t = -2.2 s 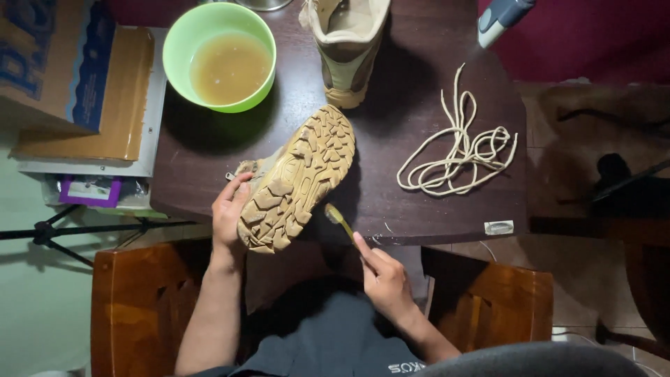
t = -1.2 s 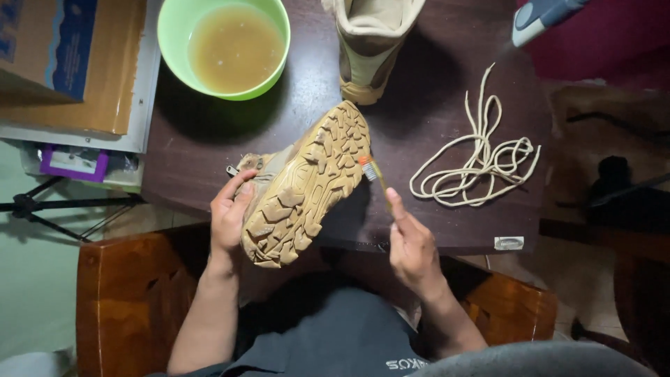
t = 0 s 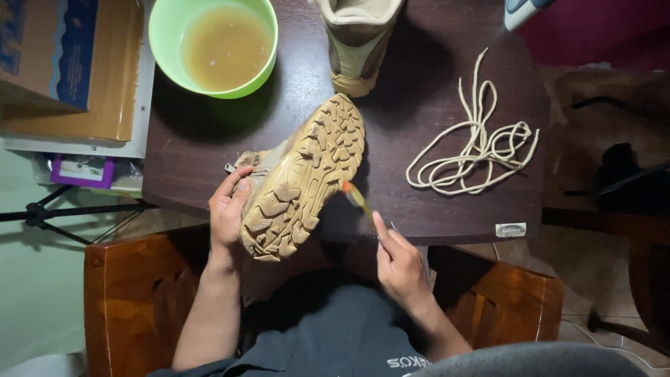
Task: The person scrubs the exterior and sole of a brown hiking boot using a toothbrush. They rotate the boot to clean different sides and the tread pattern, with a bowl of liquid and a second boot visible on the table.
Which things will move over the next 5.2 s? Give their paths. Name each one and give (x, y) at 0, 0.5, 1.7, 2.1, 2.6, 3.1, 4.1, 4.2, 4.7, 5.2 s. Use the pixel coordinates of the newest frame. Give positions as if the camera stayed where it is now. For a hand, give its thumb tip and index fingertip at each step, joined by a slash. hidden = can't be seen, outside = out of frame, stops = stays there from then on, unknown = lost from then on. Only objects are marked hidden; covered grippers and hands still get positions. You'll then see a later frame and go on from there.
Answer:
yellow toothbrush: (370, 214) (356, 225) (358, 225) (368, 205) (370, 212) (366, 218) (346, 152) (341, 171) (339, 156) (336, 142)
right hand: (385, 244)/(376, 216) (374, 256)/(362, 227) (379, 256)/(365, 227) (385, 238)/(374, 208) (389, 245)/(376, 214) (388, 252)/(373, 224) (372, 187)/(353, 151) (369, 204)/(350, 167) (366, 188)/(344, 153) (364, 177)/(341, 141)

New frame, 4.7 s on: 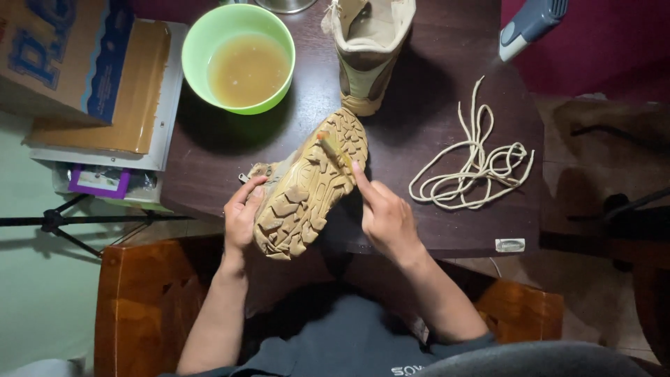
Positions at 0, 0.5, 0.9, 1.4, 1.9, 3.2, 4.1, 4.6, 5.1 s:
tan hiking boot: (307, 185) (310, 187) (312, 190) (314, 190) (315, 192) (320, 194) (317, 192) (318, 192) (308, 153)
yellow toothbrush: (347, 167) (345, 154) (358, 180) (365, 192) (356, 176) (364, 177) (363, 170) (369, 177) (359, 174)
left hand: (262, 190)/(267, 178) (269, 190)/(272, 179) (274, 193)/(277, 181) (273, 192)/(276, 179) (275, 194)/(279, 181) (283, 198)/(287, 184) (285, 196)/(289, 183) (287, 196)/(291, 182) (324, 178)/(296, 126)
right hand: (371, 198)/(352, 164) (369, 187)/(349, 153) (381, 213)/(363, 178) (385, 230)/(370, 194) (376, 211)/(361, 175) (377, 215)/(367, 182) (377, 206)/(367, 171) (383, 209)/(373, 175) (374, 211)/(364, 175)

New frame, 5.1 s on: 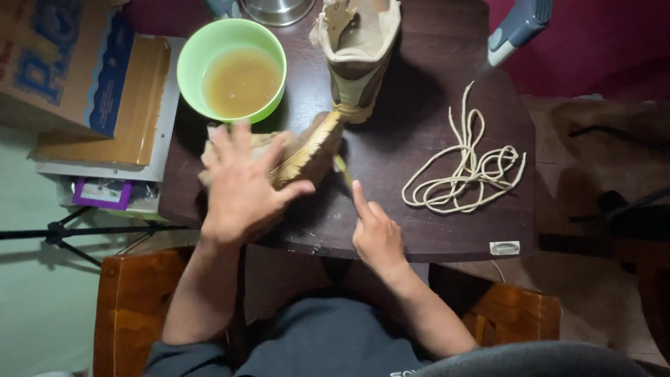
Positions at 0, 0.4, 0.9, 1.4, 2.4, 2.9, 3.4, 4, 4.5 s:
tan hiking boot: (296, 162) (281, 199) (277, 238) (275, 254) (278, 262) (275, 270) (272, 276) (273, 254) (279, 251)
yellow toothbrush: (350, 181) (357, 188) (338, 193) (347, 190) (320, 230) (314, 246) (313, 228) (318, 244) (342, 231)
left hand: (312, 186)/(284, 136) (304, 197)/(306, 120) (297, 232)/(305, 147) (289, 268)/(288, 173) (292, 274)/(291, 180) (284, 275)/(282, 185) (281, 286)/(274, 195) (276, 259)/(249, 191) (279, 256)/(241, 196)
right hand: (365, 217)/(354, 182) (375, 228)/(362, 193) (367, 223)/(344, 191) (376, 223)/(352, 187) (358, 253)/(328, 227) (362, 271)/(322, 245) (351, 257)/(318, 228) (360, 282)/(324, 245) (378, 274)/(349, 234)

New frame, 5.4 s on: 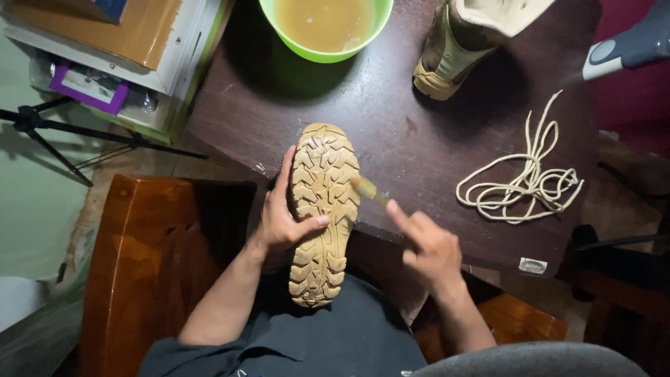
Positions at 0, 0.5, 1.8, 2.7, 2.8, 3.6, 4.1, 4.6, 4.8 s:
yellow toothbrush: (383, 199) (371, 186) (376, 140) (339, 155) (348, 137) (372, 188) (381, 208) (382, 230) (382, 219)
right hand: (398, 256)/(391, 207) (392, 249)/(380, 191) (406, 179)/(380, 144) (376, 186)/(350, 166) (381, 177)/(354, 146) (404, 227)/(378, 193) (414, 257)/(389, 213) (405, 280)/(394, 231) (423, 280)/(392, 222)

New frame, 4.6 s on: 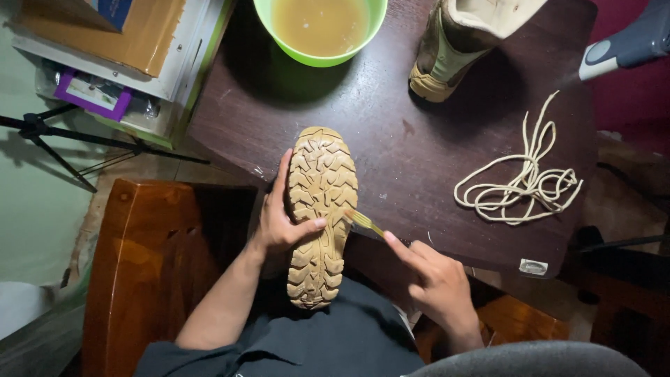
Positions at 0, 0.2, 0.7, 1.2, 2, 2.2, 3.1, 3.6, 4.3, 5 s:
yellow toothbrush: (379, 231) (379, 221) (376, 219) (388, 209) (386, 205) (388, 207) (393, 215) (369, 207) (394, 213) (386, 206)
right hand: (402, 282)/(391, 233) (421, 282)/(389, 224) (432, 256)/(383, 219) (437, 223)/(397, 213) (432, 213)/(396, 206) (431, 219)/(397, 210) (445, 229)/(401, 216) (435, 226)/(378, 207) (454, 233)/(404, 213) (440, 225)/(394, 211)

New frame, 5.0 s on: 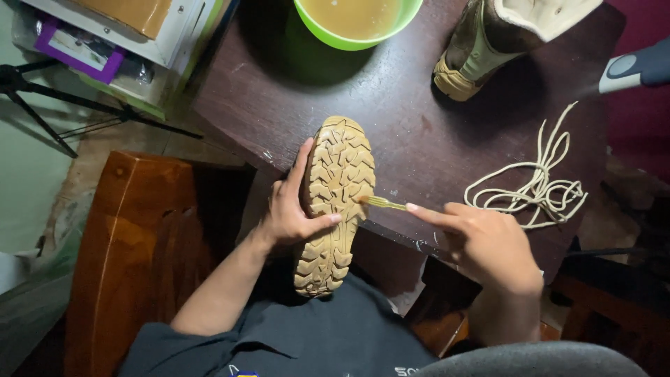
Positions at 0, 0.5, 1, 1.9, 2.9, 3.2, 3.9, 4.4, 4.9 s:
yellow toothbrush: (400, 206) (405, 209) (405, 215) (403, 210) (402, 212) (402, 210) (396, 210) (406, 218) (406, 231)
right hand: (454, 231)/(408, 213) (458, 232)/(412, 214) (456, 239)/(412, 220) (456, 231)/(415, 216) (454, 238)/(410, 219) (451, 231)/(412, 219) (448, 234)/(406, 220) (457, 251)/(419, 226) (451, 268)/(414, 235)

